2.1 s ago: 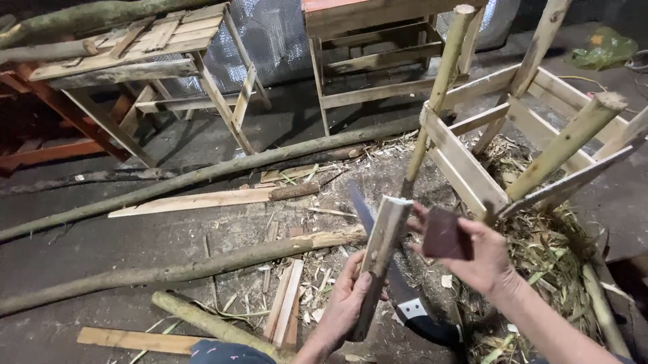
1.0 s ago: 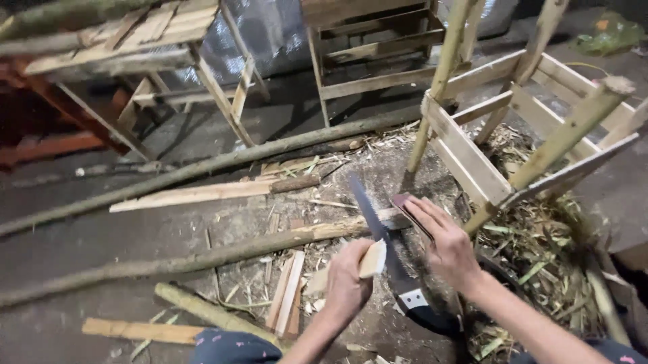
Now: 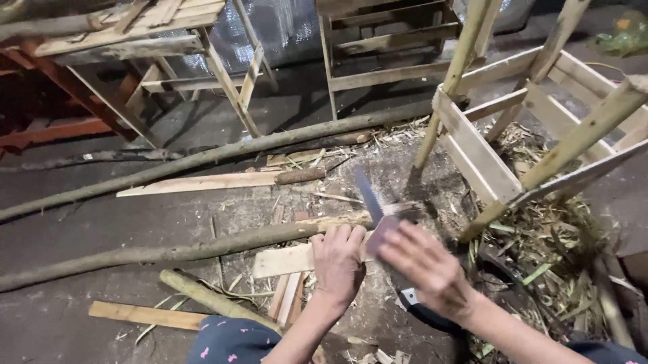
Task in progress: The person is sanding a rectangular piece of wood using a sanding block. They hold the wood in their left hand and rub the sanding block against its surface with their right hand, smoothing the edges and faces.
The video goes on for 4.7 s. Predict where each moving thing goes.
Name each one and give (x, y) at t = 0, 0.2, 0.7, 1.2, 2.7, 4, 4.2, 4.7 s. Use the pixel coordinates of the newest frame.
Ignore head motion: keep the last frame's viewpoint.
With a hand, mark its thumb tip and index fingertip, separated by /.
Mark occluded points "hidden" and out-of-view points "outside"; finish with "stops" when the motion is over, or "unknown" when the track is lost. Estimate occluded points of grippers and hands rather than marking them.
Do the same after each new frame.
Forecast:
short pale wooden slat: (309, 258) (324, 260) (350, 242) (335, 233) (384, 258) (390, 227) (393, 228) (396, 226)
maroon sanding block: (386, 238) (391, 215) (417, 214) (411, 256) (404, 213) (443, 216) (435, 219) (433, 226)
left hand: (361, 238)/(360, 236) (370, 240)/(364, 250) (358, 238)/(359, 225) (287, 209)/(300, 204) (383, 289)/(390, 257) (350, 262)/(374, 234) (355, 263)/(375, 236) (350, 260)/(377, 240)
right hand: (400, 255)/(384, 246) (386, 220)/(380, 209) (428, 232)/(416, 195) (412, 246)/(400, 243) (395, 235)/(404, 194) (458, 191)/(436, 199) (435, 203)/(424, 205) (441, 204)/(438, 224)

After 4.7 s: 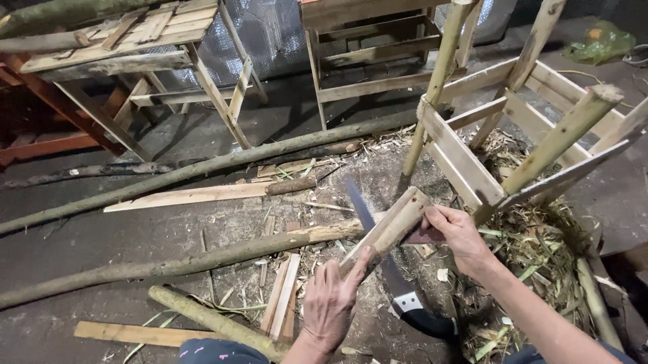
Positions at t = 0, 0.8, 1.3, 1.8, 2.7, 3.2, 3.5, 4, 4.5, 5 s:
short pale wooden slat: (385, 234) (358, 229) (368, 269) (369, 259) (367, 269) (373, 272) (370, 274) (368, 272) (368, 271) (364, 261)
maroon sanding block: (421, 233) (416, 216) (383, 242) (372, 292) (381, 267) (416, 215) (403, 216) (410, 217) (400, 223) (369, 272)
left hand: (340, 269)/(366, 248) (361, 269)/(350, 238) (344, 257)/(378, 270) (342, 258)/(354, 256) (345, 266)/(371, 287) (350, 268)/(375, 262) (350, 268)/(374, 280) (347, 271)/(369, 261) (346, 270)/(371, 278) (342, 265)/(368, 272)
right hand: (428, 210)/(426, 231) (420, 228)/(434, 176) (392, 254)/(372, 263) (374, 316)/(378, 346) (394, 288)/(373, 284) (411, 231)/(409, 218) (406, 245)/(394, 230) (425, 231)/(402, 217) (400, 243)/(391, 233) (382, 280)/(364, 269)

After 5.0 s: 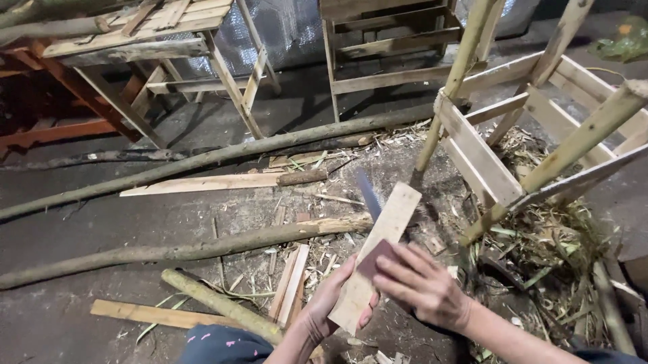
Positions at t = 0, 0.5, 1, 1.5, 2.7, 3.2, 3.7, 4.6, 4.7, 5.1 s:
short pale wooden slat: (375, 255) (377, 260) (383, 261) (384, 244) (392, 239) (390, 232) (395, 250) (393, 244) (392, 245) (398, 246)
maroon sanding block: (381, 265) (393, 236) (429, 196) (391, 245) (382, 257) (384, 244) (422, 208) (437, 196) (434, 199) (427, 205)
left hand: (352, 258)/(378, 266) (355, 259)/(380, 266) (364, 264)/(385, 262) (377, 279)/(379, 265) (374, 289)/(377, 277) (370, 285)/(379, 252) (377, 290)/(384, 253) (375, 291)/(383, 253) (376, 290)/(384, 251) (385, 277)/(387, 251)
right hand: (393, 274)/(375, 262) (396, 255)/(391, 243) (419, 212)/(417, 198) (396, 269)/(381, 259) (405, 253)/(387, 251) (398, 258)/(385, 253) (414, 226)/(404, 213) (439, 211)/(429, 193) (435, 212)/(428, 195) (429, 221)/(415, 202)

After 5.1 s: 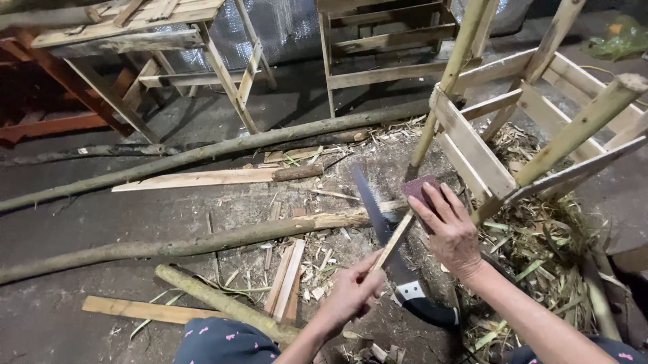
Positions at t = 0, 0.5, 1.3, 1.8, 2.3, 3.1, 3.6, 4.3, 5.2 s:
short pale wooden slat: (395, 241) (374, 240) (378, 244) (397, 263) (369, 251) (375, 255) (386, 262) (387, 266) (378, 260)
maroon sanding block: (424, 199) (353, 287) (372, 247) (450, 187) (394, 228) (414, 252) (426, 234) (421, 237) (402, 271)
left hand: (382, 271)/(384, 245) (362, 252)/(379, 257) (367, 254)/(379, 259) (382, 269)/(389, 287) (370, 266)/(375, 257) (375, 264)/(378, 241) (383, 279)/(387, 265) (385, 284)/(387, 265) (381, 278)/(384, 260)
right hand: (425, 215)/(412, 197) (372, 301)/(354, 293) (386, 251)/(363, 251) (448, 187)/(436, 172) (409, 241)/(394, 231) (411, 249)/(413, 224) (421, 224)/(420, 222) (415, 230)/(413, 230) (402, 250)/(395, 246)

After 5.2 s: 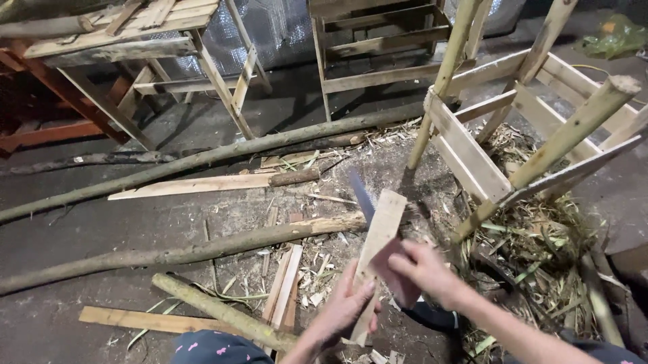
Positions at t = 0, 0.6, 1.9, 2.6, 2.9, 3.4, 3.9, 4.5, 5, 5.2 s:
short pale wooden slat: (373, 261) (378, 275) (370, 258) (379, 263) (378, 268) (378, 268) (377, 263) stops
maroon sanding block: (397, 272) (422, 230) (437, 220) (419, 230) (423, 230) (417, 248) (405, 268) (398, 266) (415, 225) (418, 223)
left hand: (376, 280)/(378, 261) (376, 287)/(384, 268) (371, 276)/(373, 252) (377, 287)/(375, 251) (377, 290)/(379, 255) (377, 290)/(380, 255) (375, 285)/(381, 259) (374, 285)/(375, 246) (380, 285)/(386, 258) (379, 286)/(382, 252)
right hand: (397, 251)/(390, 246) (415, 223)/(409, 223) (439, 206)/(431, 208) (412, 227)/(406, 218) (416, 231)/(414, 227) (410, 244)/(408, 244) (399, 256)/(397, 250) (394, 270)/(394, 266) (412, 230)/(411, 231) (409, 228)/(408, 225)

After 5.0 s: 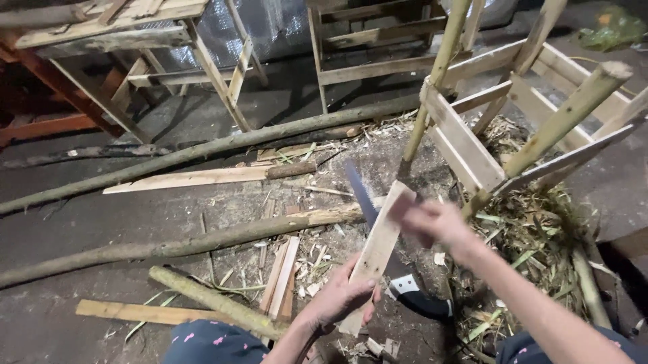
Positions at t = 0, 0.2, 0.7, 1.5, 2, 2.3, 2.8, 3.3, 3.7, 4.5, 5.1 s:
maroon sanding block: (411, 217) (414, 216) (426, 209) (396, 248) (423, 205) (422, 205) (407, 231) (397, 238) (391, 249) (414, 211) (422, 206)
left hand: (376, 277)/(382, 251) (375, 277)/(378, 245) (375, 281)/(382, 250) (374, 276)/(372, 238) (377, 279)/(380, 242) (376, 280)/(378, 242) (375, 278)/(376, 242) (375, 279)/(374, 242) (372, 282)/(373, 242) (371, 271)/(374, 238) (372, 273)/(375, 235)
right hand: (408, 222)/(407, 224) (405, 220)/(403, 218) (416, 211)/(414, 208) (395, 238)/(393, 234) (413, 209)/(413, 208) (412, 207)/(412, 208) (402, 231)/(404, 229) (398, 229)/(398, 232) (390, 242)/(390, 238) (404, 218)/(405, 221) (411, 211)/(411, 214)

